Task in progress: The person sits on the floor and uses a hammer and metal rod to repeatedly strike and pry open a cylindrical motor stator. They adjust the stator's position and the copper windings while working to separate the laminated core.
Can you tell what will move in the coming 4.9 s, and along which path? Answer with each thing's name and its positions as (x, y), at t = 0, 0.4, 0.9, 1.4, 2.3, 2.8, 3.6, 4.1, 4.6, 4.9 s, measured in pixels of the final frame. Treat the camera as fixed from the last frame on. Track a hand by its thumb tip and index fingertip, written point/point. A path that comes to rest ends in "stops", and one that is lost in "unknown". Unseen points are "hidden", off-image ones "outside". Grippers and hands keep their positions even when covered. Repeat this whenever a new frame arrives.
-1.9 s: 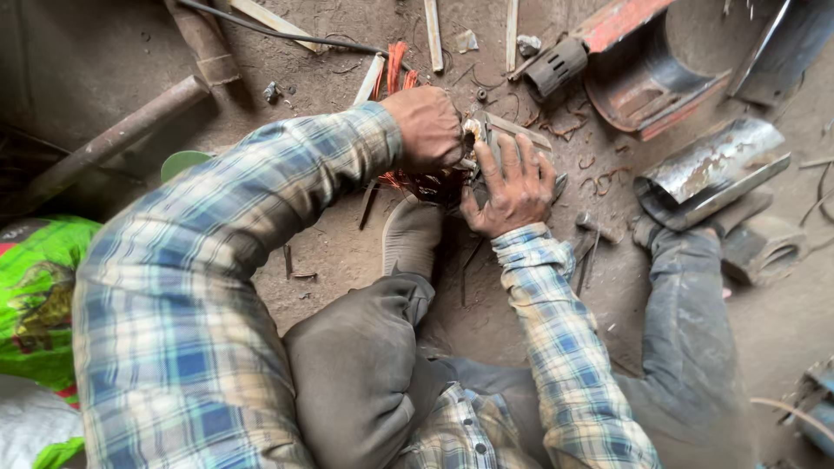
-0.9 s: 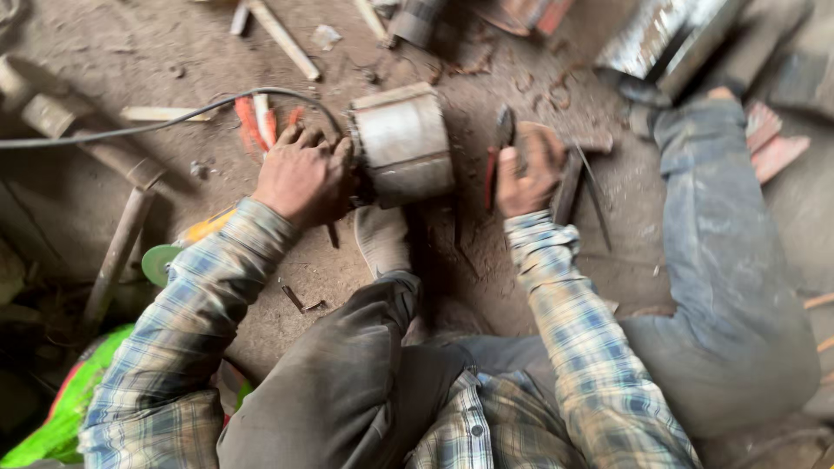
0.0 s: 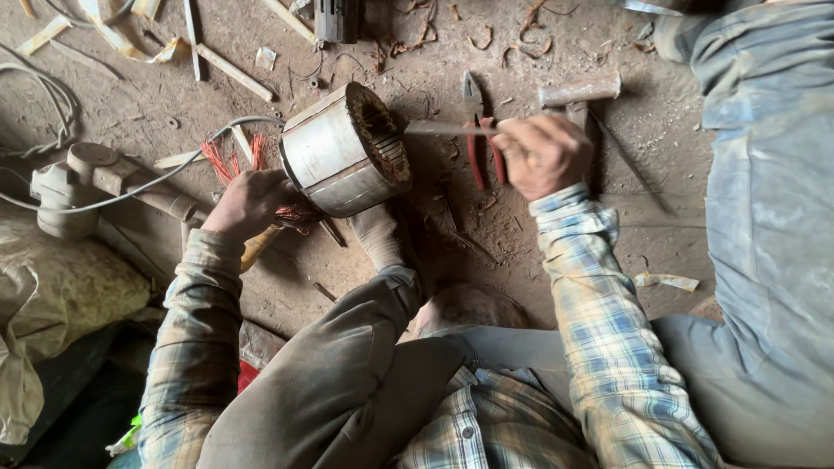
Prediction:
cylindrical motor stator with copper windings: (344, 150) (343, 154) (341, 157) (332, 166) (313, 132) (325, 130) (333, 132) (337, 135) (336, 131) (339, 119)
thin metal rod: (450, 129) (412, 137) (393, 136) (386, 142) (423, 101) (434, 99) (432, 101) (430, 108) (424, 103) (417, 97)
metal hammer: (579, 107) (579, 107) (579, 107) (579, 107) (558, 101) (566, 95) (518, 105) (467, 121) (503, 108) (524, 144)
left hand: (288, 187)/(293, 182) (291, 188)/(291, 195) (294, 189)/(295, 196) (284, 195)/(281, 176) (382, 137)/(391, 101) (396, 112)/(393, 127) (402, 117)/(401, 103) (406, 114)/(404, 102) (402, 112)/(399, 106) (401, 125)/(399, 79)
right hand: (496, 133)/(510, 128) (449, 127)/(465, 124) (405, 118)/(427, 129) (416, 92)/(406, 85) (539, 122)/(587, 95) (535, 137)/(569, 76) (492, 153)/(519, 88) (474, 155)/(482, 86) (497, 149)/(515, 99) (509, 122)/(512, 90)

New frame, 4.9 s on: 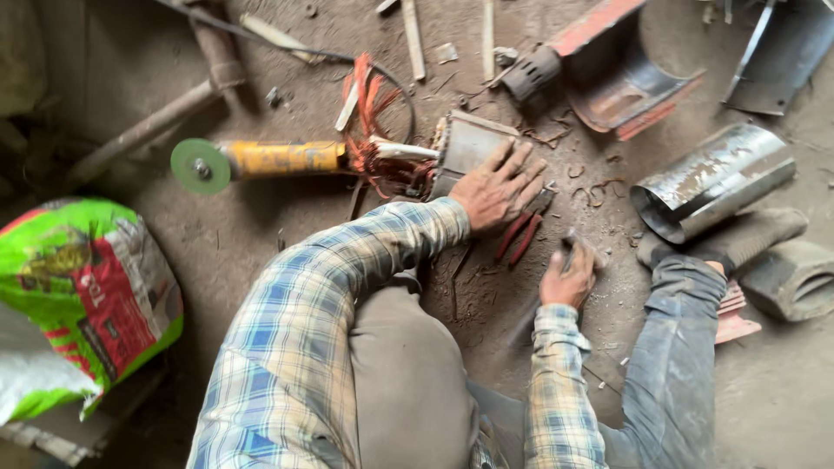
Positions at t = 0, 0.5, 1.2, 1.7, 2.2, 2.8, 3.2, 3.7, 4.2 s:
cylindrical motor stator with copper windings: (472, 156) (491, 151) (496, 153) (495, 150) (478, 164) (470, 170) (466, 168) (479, 157) (482, 155)
thin metal rod: (540, 193) (557, 188) (564, 200) (578, 233) (577, 223) stops
white insulation strip: (401, 150) (401, 150) (401, 150) (401, 150) (436, 147) (421, 147) (409, 151) stops
left hand: (517, 201)/(542, 173) (533, 199)/(558, 159) (531, 206)/(556, 173) (524, 215)/(566, 164) (440, 137)/(433, 137) (446, 141)/(437, 135) (443, 154)/(430, 152) (460, 169)/(439, 167) (455, 175)/(441, 172)
right hand: (555, 248)/(576, 232) (563, 183)/(564, 180) (568, 208)/(565, 208) (613, 258)/(623, 248) (469, 153)/(481, 115) (468, 158)/(477, 122) (474, 161)/(479, 123) (482, 154)/(508, 104) (487, 153)/(501, 109)

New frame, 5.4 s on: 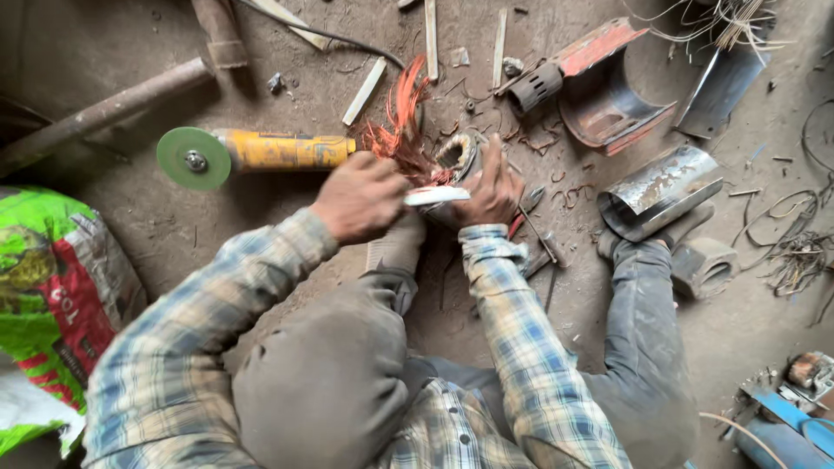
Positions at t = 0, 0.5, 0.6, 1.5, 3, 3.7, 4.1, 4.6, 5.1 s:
cylindrical motor stator with copper windings: (464, 172) (464, 175) (468, 178) (470, 185) (462, 182) (453, 180) (451, 175) (464, 206) (646, 336)
white insulation strip: (437, 195) (369, 94) stops
cream insulation strip: hidden (432, 157) (447, 168) (342, 87) stops
left hand: (399, 198)/(393, 187) (399, 156)/(359, 84) (427, 183)/(430, 100) (351, 197)/(359, 202) (375, 69)/(330, 49) (424, 164)/(406, 153) (417, 149)/(398, 150) (444, 255)/(443, 214) (717, 403)/(687, 366)
right hand: (459, 185)/(500, 141) (473, 187)/(495, 140) (475, 190)/(497, 145) (496, 161)/(514, 124) (476, 171)/(485, 140) (479, 168)/(491, 138) (485, 165)/(504, 128) (531, 252)/(550, 238) (526, 282)/(531, 275)

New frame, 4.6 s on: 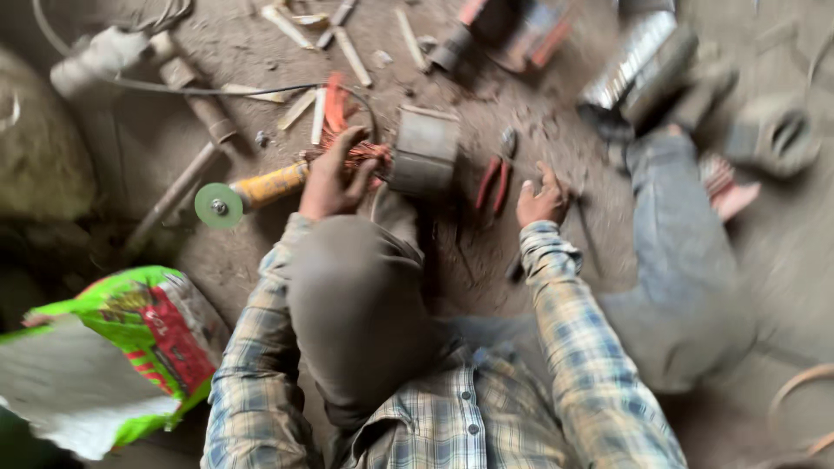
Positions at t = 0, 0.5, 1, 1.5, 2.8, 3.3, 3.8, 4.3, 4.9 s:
cylindrical motor stator with copper windings: (424, 151) (591, 182) (514, 144) (506, 132) (497, 135) (487, 136) (474, 144) (467, 133) (467, 133)
metal hammer: (519, 267) (519, 267) (601, 212) (569, 206) (562, 224) (528, 245) (528, 245) (532, 234) (538, 221)
long steel punch rod with a head: (588, 237) (588, 237) (588, 237) (588, 237) (588, 237) (587, 224) (581, 224) (604, 228) (536, 180)
left hand: (371, 168)/(360, 136) (486, 129)/(477, 122) (514, 116)/(517, 90) (500, 121)/(498, 101) (502, 117)/(497, 99) (493, 122)/(497, 100) (495, 125)/(486, 105) (598, 239)/(616, 213) (537, 266)/(551, 253)
right hand: (527, 185)/(541, 165) (555, 227)/(561, 219) (569, 219)/(590, 211) (563, 210)/(581, 213) (576, 211)/(583, 206) (587, 236)/(604, 238) (599, 228)/(594, 230) (562, 231)/(566, 223) (546, 223)/(564, 224)

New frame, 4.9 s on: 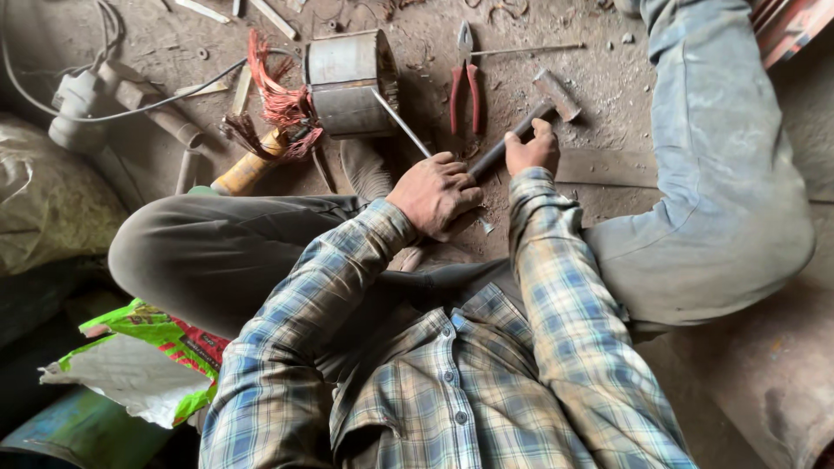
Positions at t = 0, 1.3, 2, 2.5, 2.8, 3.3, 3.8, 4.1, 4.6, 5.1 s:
metal hammer: (534, 117) (550, 130) (615, 81) (630, 238) (604, 182) (632, 175) (627, 182) (622, 189) (614, 195) (610, 199)
long steel punch rod with a head: (407, 128) (423, 134) (410, 137) (404, 149) (409, 159) (415, 147) (427, 163) stops
left hand: (467, 221)/(477, 197) (478, 191)/(481, 176) (493, 155)/(481, 125) (479, 155)/(475, 123) (483, 173)/(483, 139) (466, 202)/(487, 193) (472, 222)/(498, 208) (468, 202)/(497, 191) stops
right hand: (510, 133)/(536, 121) (518, 135)/(544, 127) (557, 112)/(581, 86) (558, 212)/(565, 202) (540, 186)/(543, 168) (580, 180)/(582, 168) (577, 179)/(582, 163) (573, 184)/(580, 168) (571, 185)/(575, 172) (568, 185)/(573, 172)

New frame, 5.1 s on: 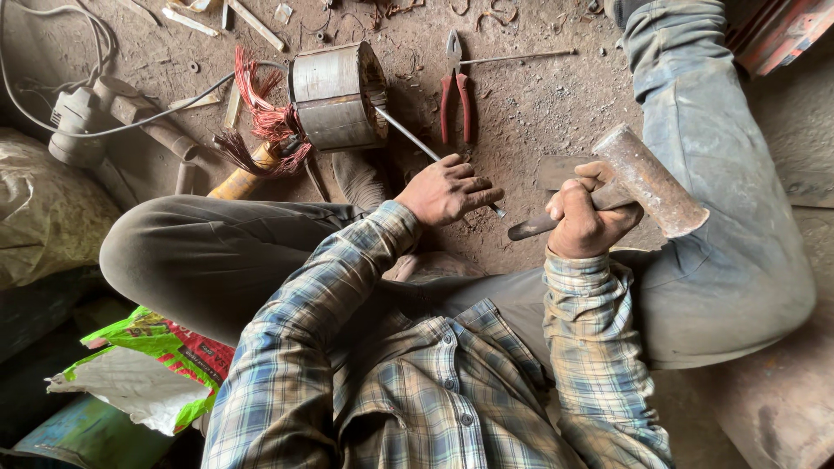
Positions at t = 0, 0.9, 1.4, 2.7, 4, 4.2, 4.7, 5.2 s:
metal hammer: (623, 193) (542, 227) (564, 262) (567, 232) (573, 221) (572, 221) (569, 220) (578, 286)
long steel punch rod with a head: (434, 156) (434, 148) (440, 147) (435, 136) (436, 136) (434, 137) (432, 137) (428, 141)
left hand: (471, 197)/(502, 186) (476, 196)/(491, 182) (473, 195)/(495, 182) (466, 186)/(486, 178) (469, 195)/(495, 168) (470, 191)/(495, 167) (469, 194)/(495, 170) (464, 199)/(486, 176)
right hand: (576, 184)/(582, 171) (524, 212)/(532, 196) (532, 243)/(536, 239) (552, 222)/(562, 224) (570, 198)/(571, 196) (565, 198)/(567, 196) (564, 198)/(564, 197) (540, 240)/(548, 229)

